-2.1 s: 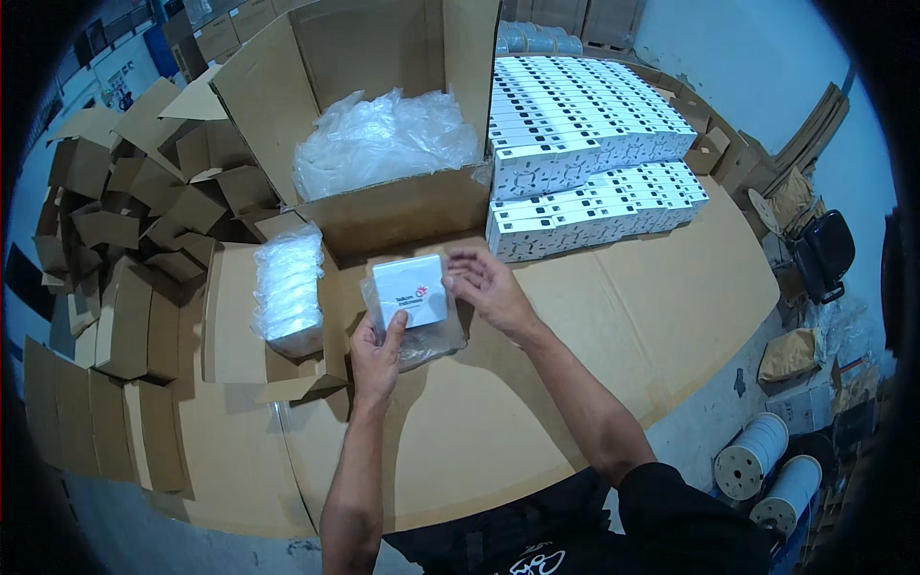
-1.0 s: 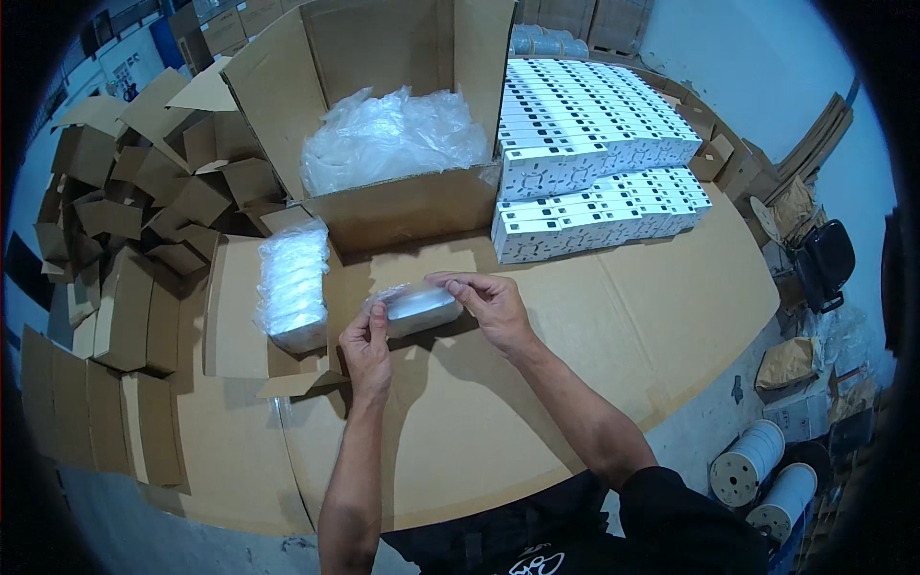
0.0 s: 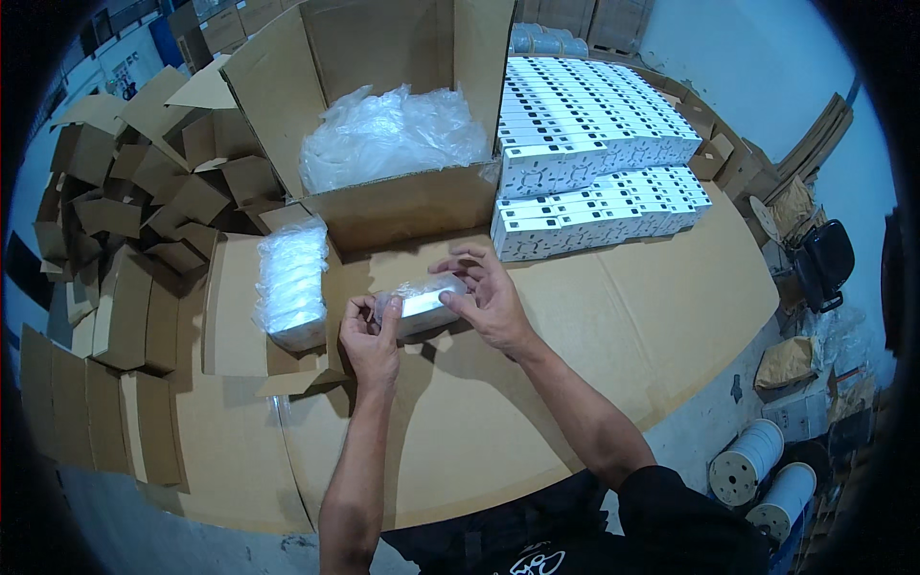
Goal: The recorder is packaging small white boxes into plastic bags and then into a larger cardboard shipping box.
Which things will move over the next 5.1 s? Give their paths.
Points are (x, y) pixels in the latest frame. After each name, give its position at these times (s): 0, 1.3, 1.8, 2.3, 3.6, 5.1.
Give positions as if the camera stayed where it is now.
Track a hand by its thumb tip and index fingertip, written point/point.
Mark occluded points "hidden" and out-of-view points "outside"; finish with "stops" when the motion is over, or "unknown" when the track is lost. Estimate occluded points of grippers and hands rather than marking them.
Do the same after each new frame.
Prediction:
small white box with red logo: (424, 310) (425, 308) (425, 289) (314, 284) (298, 337) (299, 337)
clear plastic bag: (421, 305) (424, 308) (422, 290) (309, 285) (291, 337) (298, 333)
left hand: (396, 298)/(382, 306) (417, 313)/(408, 294) (424, 331)/(389, 293) (434, 449)/(413, 415) (433, 468)/(410, 436) (426, 301)/(421, 275)
right hand: (445, 296)/(447, 277) (451, 305)/(441, 284) (458, 289)/(445, 270) (359, 292)/(355, 269) (322, 335)/(316, 326) (586, 187)/(590, 159)

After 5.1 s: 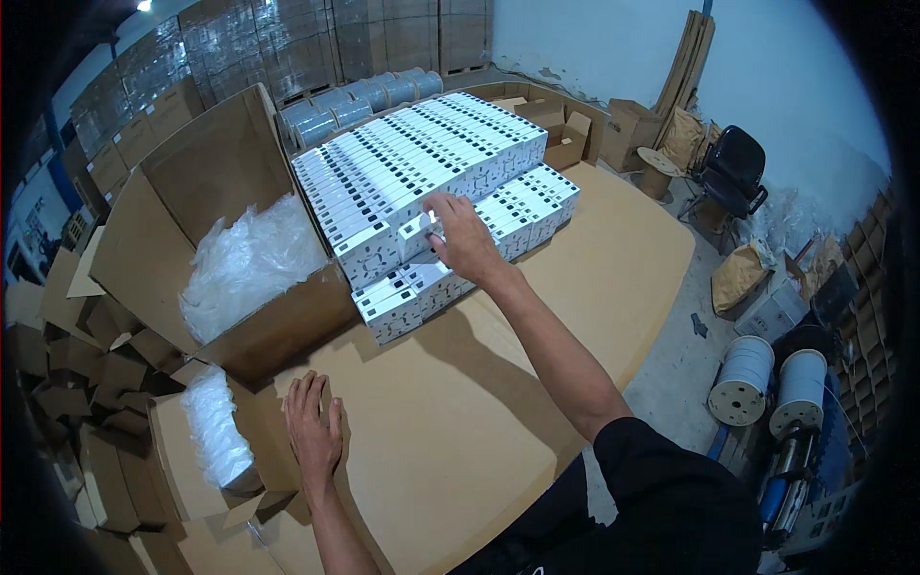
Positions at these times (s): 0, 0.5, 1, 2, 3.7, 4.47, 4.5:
small white box with red logo: (420, 234) (437, 255) (314, 381) (320, 374) (317, 381) stops
left hand: (335, 402)/(322, 381) (332, 405)/(320, 382) (294, 401)/(293, 384) (311, 398)/(299, 385) (225, 233)/(214, 236) (194, 227)/(189, 226) (197, 237)/(193, 235)
right hand: (436, 239)/(426, 213) (448, 257)/(435, 235) (339, 373)/(314, 361) (353, 374)/(355, 359) (386, 379)/(377, 364) stops

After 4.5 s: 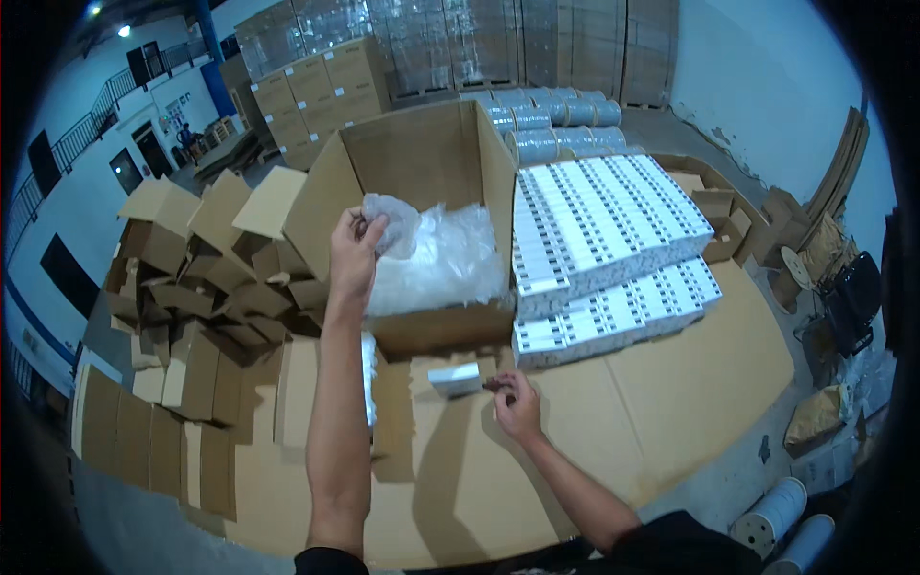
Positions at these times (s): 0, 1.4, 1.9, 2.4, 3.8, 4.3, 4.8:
clear plastic bag: (391, 226) (469, 471) (468, 464) (471, 446) (467, 438) stops
left hand: (384, 223)/(379, 218) (431, 442)/(433, 440) (432, 443)/(431, 440) (434, 421)/(440, 429) (462, 425)/(459, 424) (470, 431)/(456, 423) (474, 433)/(453, 416)
right hand: (500, 390)/(498, 378) (483, 452)/(488, 450) (491, 443)/(495, 430) (486, 415)/(487, 416) (484, 419)/(484, 420) (468, 428)/(471, 418) (467, 430)/(462, 419)

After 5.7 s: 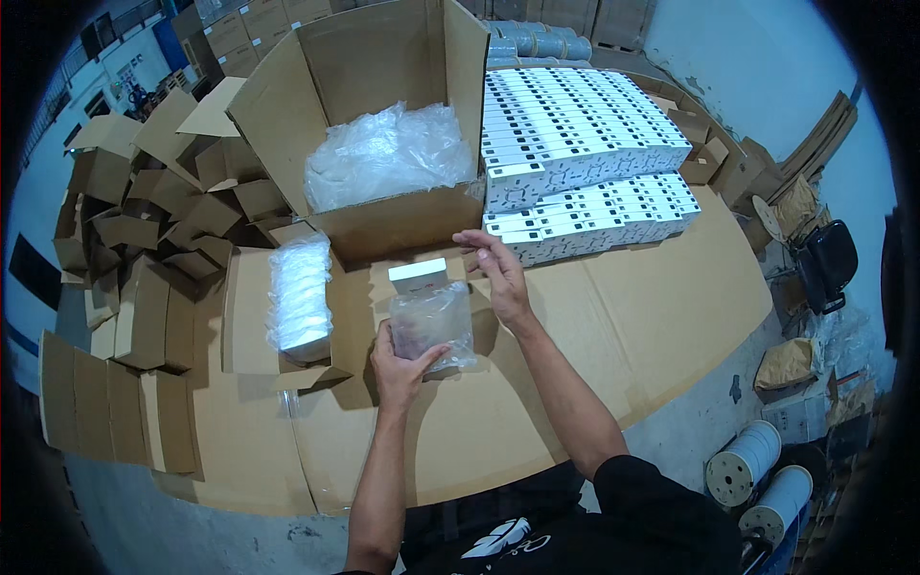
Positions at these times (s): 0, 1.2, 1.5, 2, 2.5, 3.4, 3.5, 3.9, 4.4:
small white box with red logo: (418, 277) (430, 278) (428, 283) (440, 275) (434, 302) (426, 319) (426, 319) (424, 308) (425, 312)
clear plastic bag: (433, 328) (429, 332) (427, 336) (429, 328) (433, 335) (425, 314) stops
left hand: (449, 347)/(413, 323) (440, 343)/(399, 320) (438, 342)/(401, 321) (432, 336)/(400, 321) (429, 334)/(406, 322) (392, 303)/(401, 297) (391, 302)/(401, 296) (385, 303)/(386, 294) (407, 309)/(405, 301)
right hand: (478, 253)/(463, 234) (461, 266)/(470, 256) (457, 270)/(466, 261) (473, 266)/(484, 263) (462, 275)/(473, 271) (438, 288)/(429, 284) (439, 286)/(428, 282) (449, 282)/(431, 278) (438, 302)/(432, 296)

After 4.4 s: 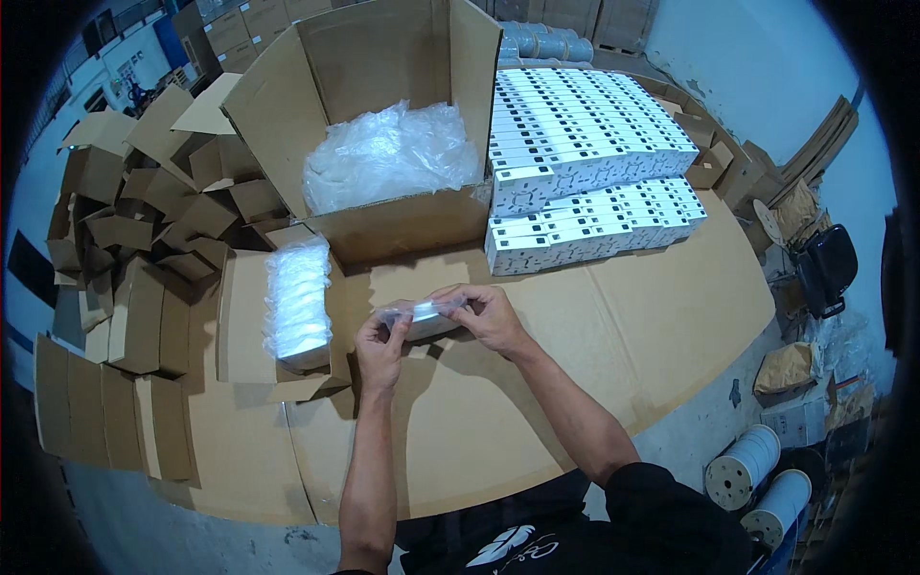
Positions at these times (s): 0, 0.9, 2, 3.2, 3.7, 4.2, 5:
small white box with red logo: (428, 319) (431, 319) (433, 276) (290, 369) (306, 370) stops
clear plastic bag: (424, 315) (423, 315) (429, 276) (288, 368) (305, 369) stops
left hand: (409, 315)/(408, 307) (402, 308)/(381, 300) (433, 361)/(396, 327) (415, 461)/(411, 447) (416, 462)/(413, 448) (437, 409)/(433, 379) (433, 321)/(430, 296)
right hand: (441, 309)/(435, 302) (446, 318)/(435, 302) (467, 280)/(457, 261) (326, 372)/(308, 354) (322, 394)/(319, 358) (370, 330)/(362, 305) (534, 212)/(537, 177)

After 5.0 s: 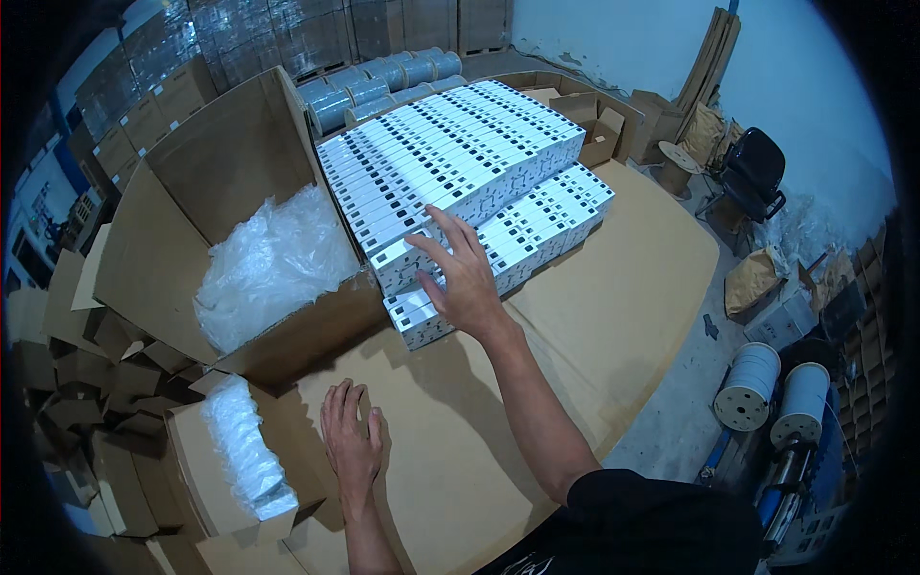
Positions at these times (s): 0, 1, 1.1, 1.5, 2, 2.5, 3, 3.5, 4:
small white box with red logo: (402, 263) (316, 373) (311, 392) (336, 371) (346, 383) (344, 391) stops
clear plastic bag: hidden hidden hidden hidden hidden hidden hidden (237, 200) (316, 364)
left hand: (373, 413)/(360, 390) (301, 412)/(293, 390) (292, 414)/(292, 392) (328, 397)/(300, 375) (340, 403)/(321, 385) (320, 408)/(291, 392) (259, 256)/(238, 245) (224, 226)/(212, 219) (319, 385)/(296, 368)
right hand: (426, 275)/(414, 240) (350, 363)/(324, 351) (341, 383)/(318, 370) (370, 376)/(369, 361) (378, 379)/(372, 356) (385, 393)/(375, 351) (397, 393)/(377, 355) (397, 394)/(377, 360) (402, 381)/(388, 349)

